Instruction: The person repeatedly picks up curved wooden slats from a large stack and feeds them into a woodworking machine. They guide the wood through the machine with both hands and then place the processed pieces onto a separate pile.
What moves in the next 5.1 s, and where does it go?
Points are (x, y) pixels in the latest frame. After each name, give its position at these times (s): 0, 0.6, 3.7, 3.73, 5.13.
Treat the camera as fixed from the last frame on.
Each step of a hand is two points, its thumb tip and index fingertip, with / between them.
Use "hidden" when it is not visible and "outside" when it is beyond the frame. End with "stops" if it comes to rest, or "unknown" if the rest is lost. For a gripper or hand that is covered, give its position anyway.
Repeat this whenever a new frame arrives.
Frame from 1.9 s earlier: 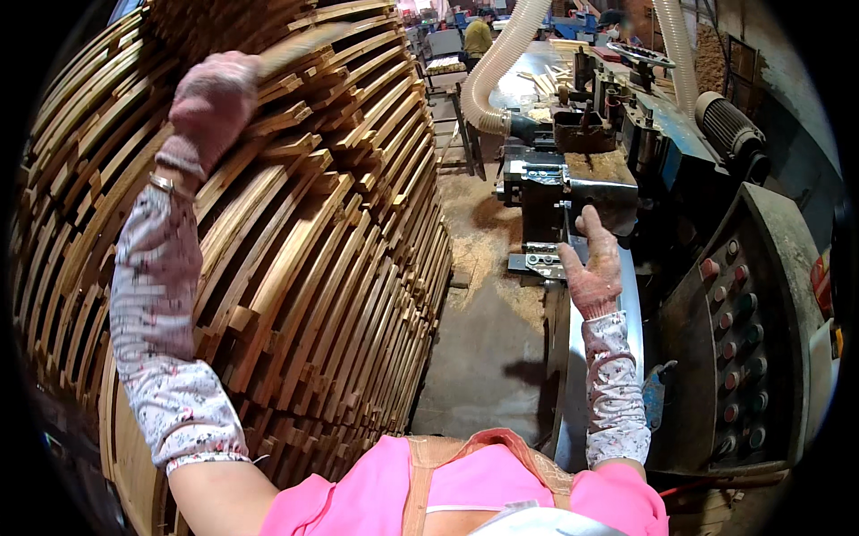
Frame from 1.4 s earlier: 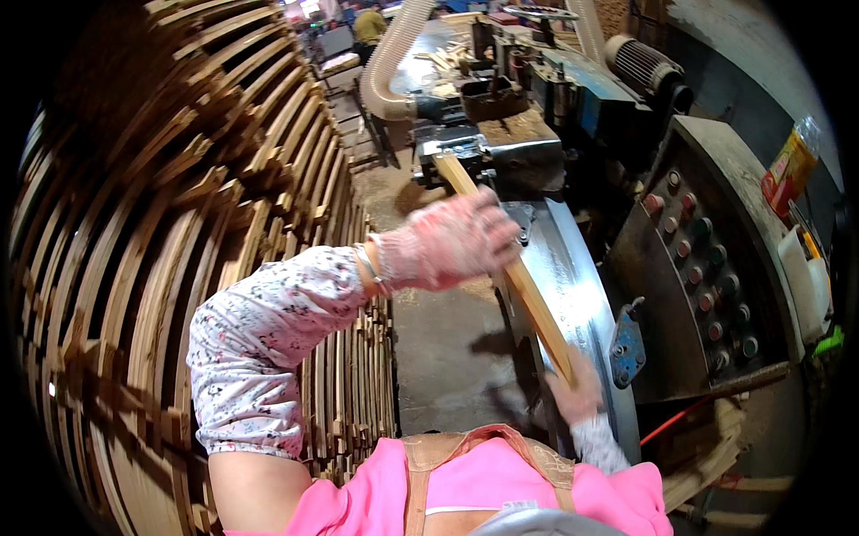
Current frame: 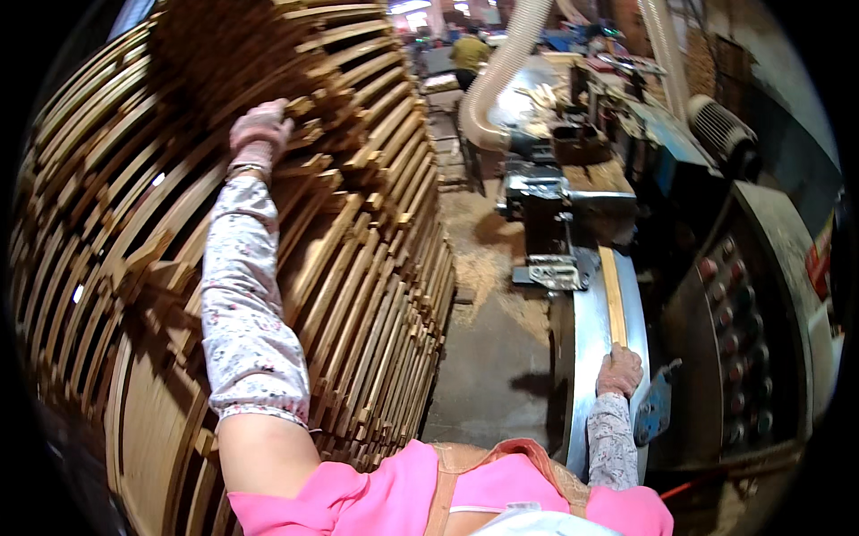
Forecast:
pair of curved wooden slats: hidden hidden (207, 168) (205, 170) (624, 235)
left hand: (281, 121)/(273, 105) (305, 213)/(292, 184) (110, 249)/(112, 225) (108, 245)/(110, 221) (242, 158)/(241, 111)
right hand: (606, 356)/(614, 348) (366, 134)/(364, 96) (611, 391)/(619, 380) (612, 375)/(620, 366) (616, 309)/(636, 293)

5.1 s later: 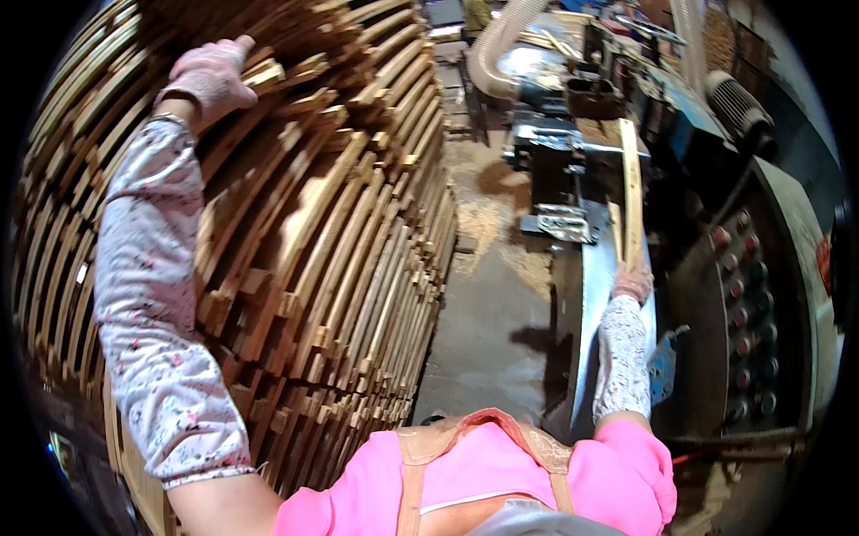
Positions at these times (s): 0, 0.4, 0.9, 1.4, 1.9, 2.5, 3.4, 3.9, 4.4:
pair of curved wooden slats: (631, 194) (609, 327) (620, 244) (619, 221) hidden hidden hidden hidden hidden
pair of curved wooden slats: (252, 78) (233, 92) (255, 96) (552, 233) (632, 210) (615, 320) (615, 214) hidden hidden
pair of curved wooden slats: hidden hidden hidden hidden (204, 112) (193, 112) (595, 294) (626, 204) (617, 339)
left hand: (238, 95)/(238, 49) (204, 125)/(215, 87) (363, 98)/(362, 97) (556, 299)/(584, 287) (396, 82)/(396, 30) (212, 106)/(203, 90) (520, 229)/(551, 210) (314, 69)/(278, 37) (226, 79)/(223, 70)
right hand: (620, 267)/(641, 253) (600, 406)/(615, 388) (601, 291)/(614, 277) (562, 368)/(600, 340) (622, 286)/(645, 275) (603, 400)/(622, 384) (583, 401)/(611, 381) (616, 287)/(632, 276) (600, 421)/(616, 409)

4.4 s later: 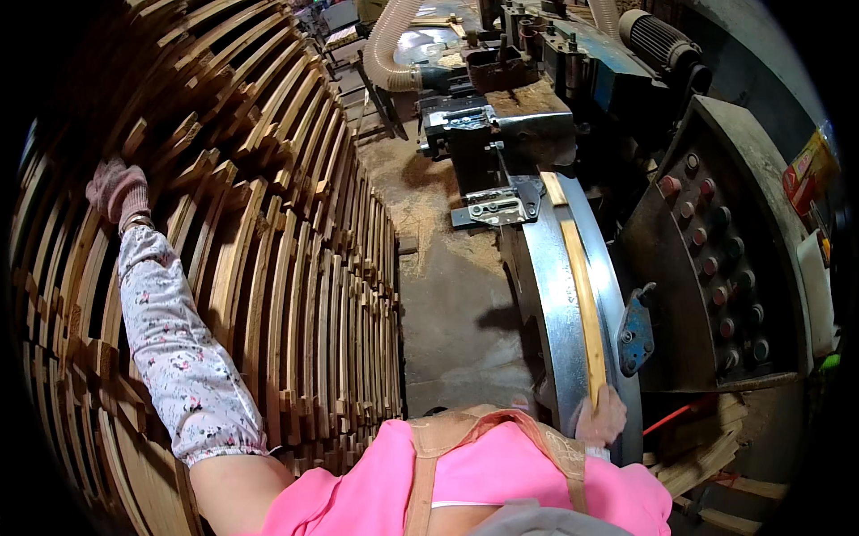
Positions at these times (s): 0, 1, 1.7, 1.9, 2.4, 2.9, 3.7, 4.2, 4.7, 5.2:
pair of curved wooden slats: (113, 181) (574, 280) (560, 201) (573, 271) (550, 220) (543, 225) hidden hidden hidden hidden
pair of curved wooden slats: hidden hidden (58, 376) (58, 376) (63, 286) (253, 208) (582, 317) (564, 176) (564, 171) (577, 278)
left hand: (118, 157)/(114, 147) (558, 329)/(577, 318) (225, 340)/(176, 295) unknown
right hand: (588, 396)/(602, 381) (567, 397)/(593, 374) (578, 286)/(597, 264) (589, 357)/(602, 337) (570, 273)/(578, 258) (468, 308)/(466, 253) (584, 402)/(607, 384) (585, 275)/(592, 258) (568, 268)/(583, 242) (591, 372)/(595, 357)

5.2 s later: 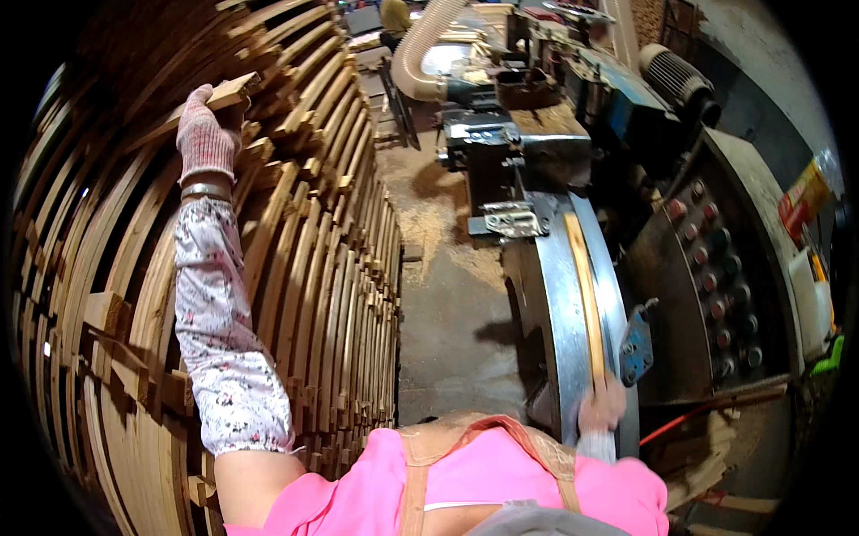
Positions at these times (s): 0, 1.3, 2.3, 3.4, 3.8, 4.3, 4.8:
pair of curved wooden slats: (588, 295) (559, 202) hidden hidden hidden hidden hidden
pair of curved wooden slats: (195, 111) (132, 144) (586, 268) (585, 256) (583, 250) (585, 255) (573, 252)
pair of curved wooden slats: hidden hidden hidden hidden hidden (102, 218) (261, 153)
left hand: (208, 85)/(216, 85) (154, 141)/(155, 116) (103, 222)/(111, 181) (97, 246)/(91, 205) (101, 235)/(97, 197) (89, 248)/(88, 202) (216, 123)/(268, 86)
right hand: (594, 386)/(599, 371) (553, 220)/(556, 216) (588, 333)/(594, 326) (589, 345)/(609, 328) (584, 336)/(603, 317) (588, 335)/(603, 315) (459, 231)/(477, 160)

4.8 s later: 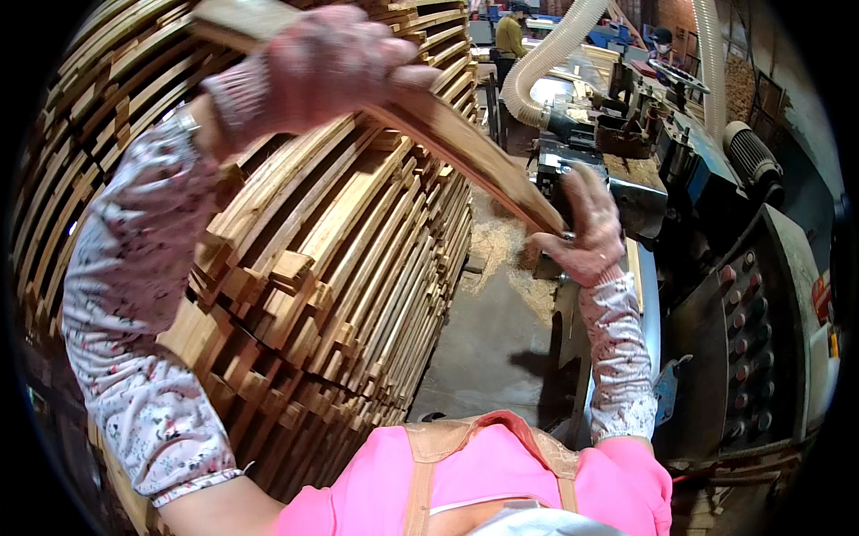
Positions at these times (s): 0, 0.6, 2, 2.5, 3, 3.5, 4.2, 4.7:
pair of curved wooden slats: (409, 111) (628, 362) hidden hidden hidden hidden hidden hidden
pair of curved wooden slats: hidden hidden (264, 62) (570, 218) (647, 243) (628, 357) hidden hidden
pair of curved wooden slats: hidden hidden hidden hidden hidden hidden (384, 63) (622, 329)
left hand: (375, 73)/(433, 60) (194, 148)/(193, 114) (176, 109)/(200, 66) (221, 98)/(227, 56) (166, 161)/(172, 131) (154, 160)/(162, 130) (278, 54)/(323, 18) (213, 99)/(221, 63)
right hand: (542, 235)/(573, 177) (599, 435)/(625, 427) (603, 247)/(622, 230) (574, 336)/(598, 309) (634, 316)/(655, 305) (610, 430)/(626, 420) (571, 228)/(602, 189) (601, 414)/(627, 401)

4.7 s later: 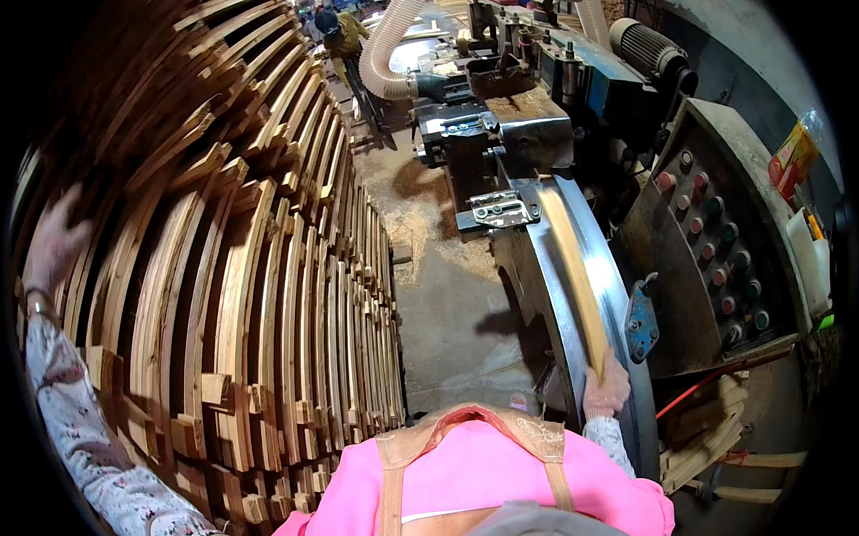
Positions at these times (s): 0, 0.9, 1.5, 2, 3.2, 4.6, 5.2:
pair of curved wooden slats: (574, 275) (587, 275) (570, 228) (570, 228) hidden hidden hidden
pair of curved wooden slats: hidden hidden (176, 134) (558, 277) (572, 236) (566, 215) (553, 184)
curved wooden slat: hidden hidden hidden hidden (59, 226) (443, 230) (587, 285)
left hand: (78, 232)/(72, 190) (65, 307)/(62, 295) (63, 204)/(82, 144) (64, 275)/(62, 229) (60, 228)/(66, 191) (444, 218)/(450, 209) (139, 171)/(116, 158)
right hand: (587, 363)/(609, 341) (603, 358)/(617, 342) (477, 198)/(498, 140) (579, 370)/(600, 346) (593, 308)/(595, 298) (559, 251)/(564, 237) (609, 364)/(613, 347)

